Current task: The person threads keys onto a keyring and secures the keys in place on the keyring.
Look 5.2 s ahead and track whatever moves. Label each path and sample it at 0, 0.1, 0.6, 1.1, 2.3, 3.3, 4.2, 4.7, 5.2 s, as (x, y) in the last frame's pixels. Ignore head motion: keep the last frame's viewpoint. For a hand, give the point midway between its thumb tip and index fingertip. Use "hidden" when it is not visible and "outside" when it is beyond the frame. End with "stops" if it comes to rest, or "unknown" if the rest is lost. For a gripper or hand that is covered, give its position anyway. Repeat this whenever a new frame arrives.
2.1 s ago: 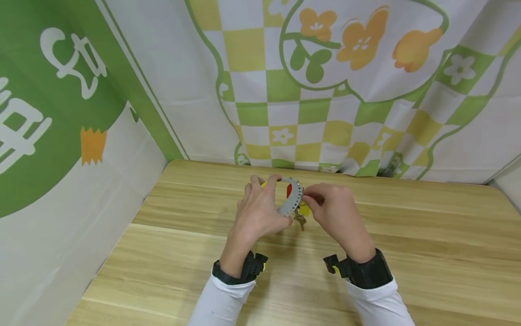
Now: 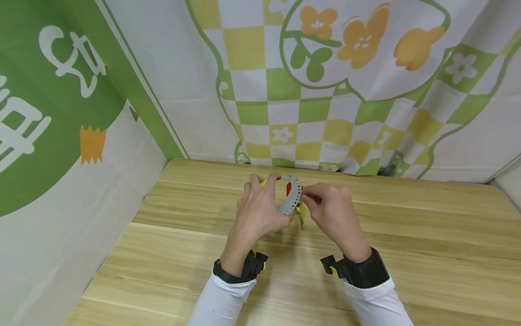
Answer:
large metal keyring with yellow grip and tagged keys: (287, 197) (286, 196) (286, 195) (286, 196) (286, 197) (300, 213) stops
left hand: (277, 193) (277, 193) (277, 193) (277, 193) (277, 194) (287, 204) (283, 202) (279, 198) (281, 191)
right hand: (292, 195) (292, 195) (293, 195) (293, 196) (294, 197) (314, 171) (307, 177) (303, 184) (307, 191)

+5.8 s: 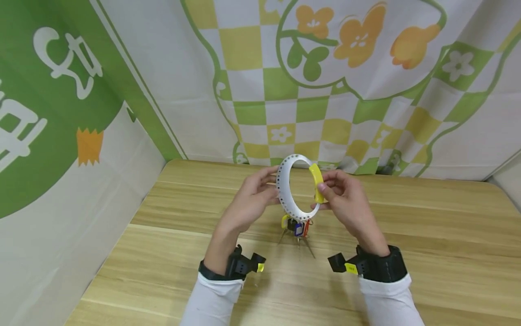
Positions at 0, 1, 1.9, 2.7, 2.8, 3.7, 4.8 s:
large metal keyring with yellow grip and tagged keys: (299, 197) (303, 190) (298, 217) (296, 217) (296, 217) (297, 219) (296, 211)
left hand: (274, 178) (277, 178) (276, 196) stops
right hand: (310, 183) (317, 180) (308, 202) (306, 197) (305, 198) (305, 200) (302, 195)

